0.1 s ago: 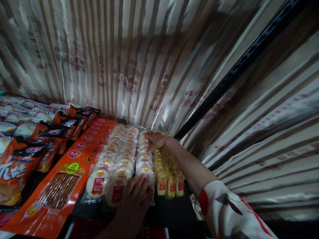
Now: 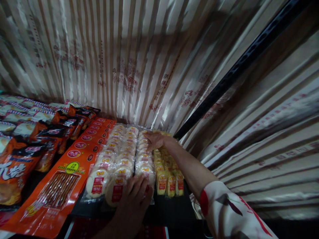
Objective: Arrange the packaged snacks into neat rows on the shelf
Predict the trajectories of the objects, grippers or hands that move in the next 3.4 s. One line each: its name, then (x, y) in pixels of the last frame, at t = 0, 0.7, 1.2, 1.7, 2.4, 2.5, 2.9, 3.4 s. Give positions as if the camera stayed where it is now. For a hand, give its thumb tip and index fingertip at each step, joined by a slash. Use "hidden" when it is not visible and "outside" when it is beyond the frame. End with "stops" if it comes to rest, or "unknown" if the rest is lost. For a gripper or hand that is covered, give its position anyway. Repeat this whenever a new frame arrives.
white rice cracker packet: (145, 181) (145, 182) (147, 191) (152, 184) stops
bunch of yellow snack packets: (168, 166) (168, 166) (168, 166) (173, 158) (167, 156) (168, 156) (167, 157) (165, 157)
left hand: (148, 200)/(153, 188) (145, 201)/(153, 189) (134, 183)/(141, 174) (149, 160)/(152, 154) (177, 183)/(177, 164) (177, 182)/(176, 164) (174, 180)/(172, 163) (172, 180)/(172, 163)
right hand: (148, 154)/(142, 134) (151, 149)/(150, 135) (147, 196)/(148, 176) (158, 182)/(163, 166) (182, 160)/(184, 154) (182, 160)/(184, 154) (181, 158)/(185, 153) (181, 151)/(178, 146)

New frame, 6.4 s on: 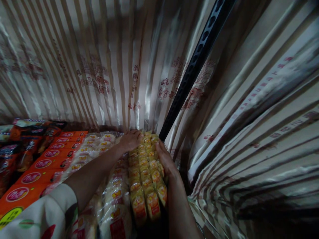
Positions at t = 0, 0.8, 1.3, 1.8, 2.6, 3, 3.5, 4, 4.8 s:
small yellow snack packet: hidden hidden (164, 193) (164, 195) (158, 186) (163, 199) (162, 193) stops
left hand: (142, 135)/(141, 133) (143, 143)/(142, 136) (142, 230)/(153, 200) outside/(153, 217) outside outside/(145, 226) outside/(145, 221) outside/(145, 223) outside/(151, 217)

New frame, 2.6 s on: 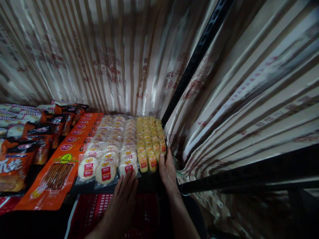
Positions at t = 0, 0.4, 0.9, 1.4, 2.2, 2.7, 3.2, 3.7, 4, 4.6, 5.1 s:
small yellow snack packet: (158, 152) (160, 160) (160, 157) (160, 157) (161, 156) (160, 157) (160, 156) (159, 152) hidden hidden hidden
left hand: (130, 197)/(138, 181) (141, 185)/(147, 170) (144, 182)/(147, 168) (143, 182)/(147, 169) (144, 177)/(152, 167) (143, 179)/(150, 168) (139, 167)/(142, 155) (141, 165)/(142, 153) stops
right hand: (163, 154)/(168, 147) (160, 165)/(165, 151) (159, 160)/(163, 151) (158, 159)/(164, 150) (160, 159)/(161, 158) (156, 160)/(163, 154) (150, 162)/(166, 149) (161, 150)/(169, 141) (159, 147)/(165, 140) (162, 141)/(164, 136) (164, 140)/(165, 136)

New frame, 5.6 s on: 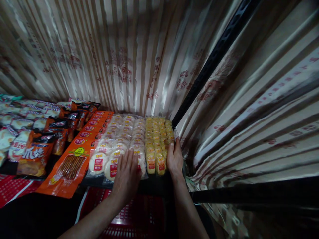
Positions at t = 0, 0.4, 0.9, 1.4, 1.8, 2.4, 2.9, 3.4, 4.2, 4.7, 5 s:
left hand: (138, 170)/(139, 155) (135, 174)/(138, 161) (137, 174)/(139, 159) (128, 164)/(127, 150) (145, 168)/(147, 154) (154, 153)/(153, 141) (159, 141)/(156, 132) (164, 133)/(158, 125) (162, 129)/(157, 123) (166, 132)/(163, 126) (160, 127)/(156, 120)
right hand: (173, 144)/(177, 138) (170, 144)/(174, 139) (170, 144)/(174, 138) (171, 144)/(174, 138) (177, 145)/(176, 141) (179, 147)/(176, 142) (178, 146)/(176, 141) (178, 146)/(175, 141) (177, 146)/(175, 142) (178, 146)/(176, 141) (180, 147)/(177, 141)

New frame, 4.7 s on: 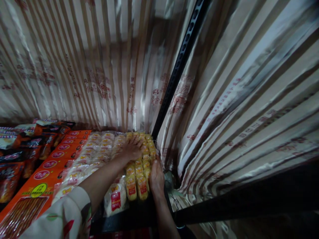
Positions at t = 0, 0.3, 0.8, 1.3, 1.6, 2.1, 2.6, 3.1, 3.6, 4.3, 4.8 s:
left hand: (145, 147)/(143, 141) (139, 142)/(136, 136) (139, 137)/(135, 132) (145, 139)/(143, 134) (143, 138)/(141, 133) (141, 138)/(139, 133) (147, 143)/(145, 137) (147, 149)/(145, 141) (147, 160)/(145, 151) (150, 194)/(152, 176) (146, 206)/(152, 189)
right hand: (157, 162)/(155, 155) (158, 162)/(156, 155) (157, 161)/(156, 154) (156, 161)/(156, 155) (156, 161)/(156, 154) (156, 161)/(156, 155) (157, 162)/(156, 155) (158, 163)/(156, 157) (158, 165)/(157, 158) (160, 175)/(157, 165) (160, 176)/(156, 167)

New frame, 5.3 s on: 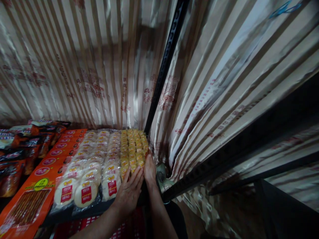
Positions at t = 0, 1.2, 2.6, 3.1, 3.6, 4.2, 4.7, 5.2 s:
small yellow snack packet: (141, 163) (142, 164) (142, 168) (142, 169) (142, 169) (145, 167) (149, 164) (148, 164)
left hand: (140, 188)/(145, 175) (141, 187)/(146, 174) (138, 203)/(139, 185) (137, 204)/(139, 188) (128, 204)/(135, 189) (130, 190)/(138, 177) (145, 158)/(145, 151) (147, 157)/(150, 157)
right hand: (150, 155)/(148, 149) (151, 163)/(149, 157) (146, 171)/(145, 163) (146, 177)/(148, 166) (143, 178)/(146, 167) (145, 176)/(148, 167) (148, 173)/(152, 165) (148, 173)/(151, 164)

